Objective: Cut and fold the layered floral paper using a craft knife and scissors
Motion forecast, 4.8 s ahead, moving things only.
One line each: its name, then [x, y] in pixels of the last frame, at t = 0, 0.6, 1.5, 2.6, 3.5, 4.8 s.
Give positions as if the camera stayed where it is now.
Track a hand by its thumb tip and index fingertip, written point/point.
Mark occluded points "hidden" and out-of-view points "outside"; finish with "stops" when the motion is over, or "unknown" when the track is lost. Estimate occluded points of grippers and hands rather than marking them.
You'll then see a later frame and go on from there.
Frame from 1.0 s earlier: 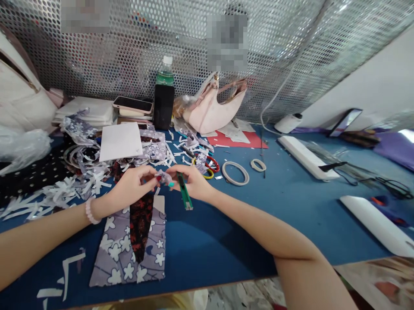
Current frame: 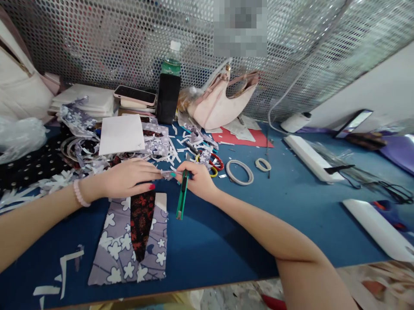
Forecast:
green craft knife: [183, 193] [186, 201] [181, 216] [181, 223] stops
small purple floral paper scrap: [168, 175] [165, 178] [163, 200] [165, 202] stops
left hand: [155, 185]/[164, 182] [157, 180]/[161, 180] [162, 192]/[168, 192] [159, 193]/[165, 195] [157, 189]/[162, 193] [158, 198]/[161, 201]
right hand: [173, 174]/[178, 178] [171, 180]/[173, 187] [174, 204]/[169, 208] [176, 209]/[170, 213] stops

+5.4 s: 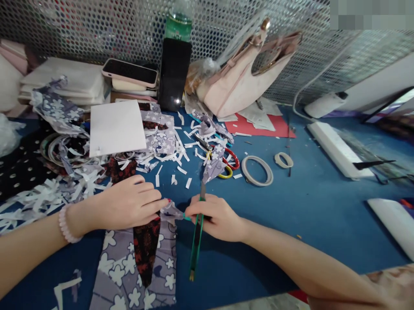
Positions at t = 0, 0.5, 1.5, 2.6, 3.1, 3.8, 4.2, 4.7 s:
green craft knife: [198, 231] [210, 197] [191, 232] [204, 231] [222, 209] [246, 232] [271, 307] [211, 202]
small purple floral paper scrap: [171, 211] [193, 179] hidden hidden hidden hidden hidden hidden
larger purple floral paper piece: [214, 164] [214, 164] [214, 164] [214, 164] [212, 171] [208, 183] [186, 212] [148, 177]
left hand: [157, 213]/[165, 207] [158, 217]/[172, 198] [170, 205]/[164, 207] [163, 194]/[162, 193] [158, 192]/[162, 188] [160, 197]/[166, 195] [167, 205]/[180, 186] [146, 171]/[149, 173]
right hand: [193, 210]/[185, 220] [208, 176]/[208, 175] [186, 203]/[178, 208] [186, 196]/[182, 198] [191, 181]/[203, 181] [206, 180]/[205, 182] [206, 228]/[195, 212] [205, 177]/[192, 169]

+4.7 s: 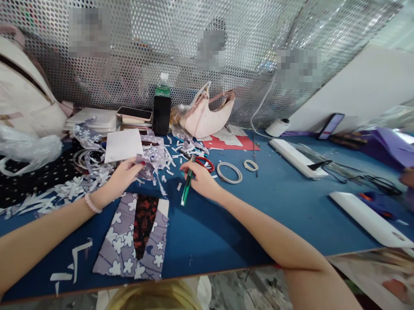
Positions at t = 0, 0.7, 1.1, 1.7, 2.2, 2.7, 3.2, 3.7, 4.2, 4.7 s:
larger purple floral paper piece: [146, 168] [159, 168] [163, 156] [167, 158] [163, 161] [162, 172] [175, 185] [165, 176] [166, 177] [160, 171]
left hand: [145, 166]/[147, 168] [162, 168]/[164, 166] [156, 166]/[154, 175] [153, 170]/[150, 172] [153, 170]/[143, 167] [155, 178]/[159, 175] [171, 191]/[172, 186] [164, 182]/[163, 175] [170, 186]/[172, 176] [164, 181]/[167, 169]
right hand: [188, 176]/[179, 171] [166, 160]/[162, 154] [174, 147]/[171, 147] [176, 146]/[175, 146] [174, 156]/[169, 152] [161, 165]/[157, 171] [174, 194]/[168, 181] [174, 195]/[171, 200] [268, 288]/[252, 302] [171, 179]/[167, 181]

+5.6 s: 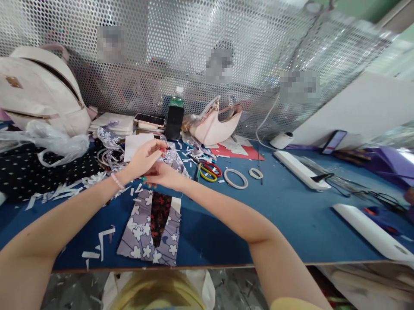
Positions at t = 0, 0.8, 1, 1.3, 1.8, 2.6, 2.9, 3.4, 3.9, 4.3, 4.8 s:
larger purple floral paper piece: [172, 161] [177, 170] [177, 171] [178, 169] [180, 173] [186, 194] [184, 196] [183, 199] stops
left hand: [161, 153]/[165, 149] [170, 182]/[166, 182] [167, 188]/[161, 188] [176, 176]/[170, 178] [179, 175]/[175, 176] [181, 194]/[177, 195] [180, 196]/[177, 196] [176, 192]/[178, 193] [175, 192]/[177, 192] [176, 201]/[176, 192] [174, 205]/[174, 195]
right hand: [142, 180]/[140, 176] [183, 179]/[182, 173] [186, 176]/[185, 175] [187, 172]/[184, 170] [187, 177]/[176, 166] [187, 202]/[186, 196] [185, 200]/[185, 192] [185, 202]/[184, 198] [184, 203]/[185, 201] [185, 203]/[185, 200] [183, 207]/[183, 199]

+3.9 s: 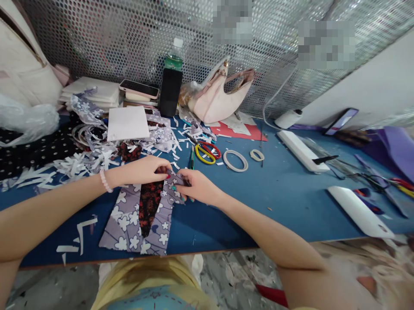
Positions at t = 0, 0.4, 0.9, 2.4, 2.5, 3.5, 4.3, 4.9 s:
left hand: [167, 177]/[169, 177] [167, 187]/[167, 177] [165, 191]/[165, 180] [170, 188]/[169, 189] [169, 188]/[170, 189] [171, 186]/[170, 188] [168, 185]/[171, 186] [154, 176]/[157, 177]
right hand: [176, 188]/[177, 186] [177, 188]/[177, 186] [175, 193]/[175, 184] [188, 176]/[182, 179] [189, 181]/[180, 186] [188, 185]/[178, 186] [187, 181]/[178, 176] [195, 164]/[194, 166]

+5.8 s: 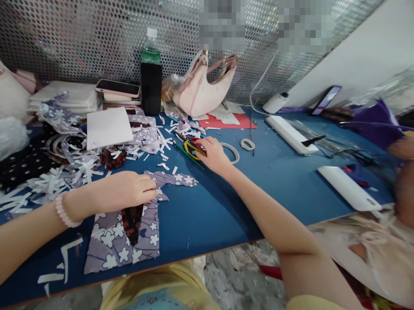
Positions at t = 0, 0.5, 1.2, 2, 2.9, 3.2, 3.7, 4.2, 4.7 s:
larger purple floral paper piece: [169, 181] [169, 181] [168, 181] [179, 179] [157, 169] [154, 211] [157, 215] [157, 216] [162, 220]
left hand: [148, 194]/[151, 199] [146, 200]/[149, 198] [146, 192]/[145, 195] [146, 185]/[146, 190] [151, 178]/[157, 165] [143, 178]/[155, 177] [139, 193]/[156, 190] [137, 198]/[156, 194] [135, 200]/[150, 200]
right hand: [197, 152]/[193, 145] [203, 150]/[197, 145] [201, 150]/[199, 147] [155, 187]/[159, 191] [170, 165]/[174, 166] [173, 204]/[172, 203] [173, 221]/[178, 225] [174, 225]/[178, 230] [167, 220]/[154, 198]

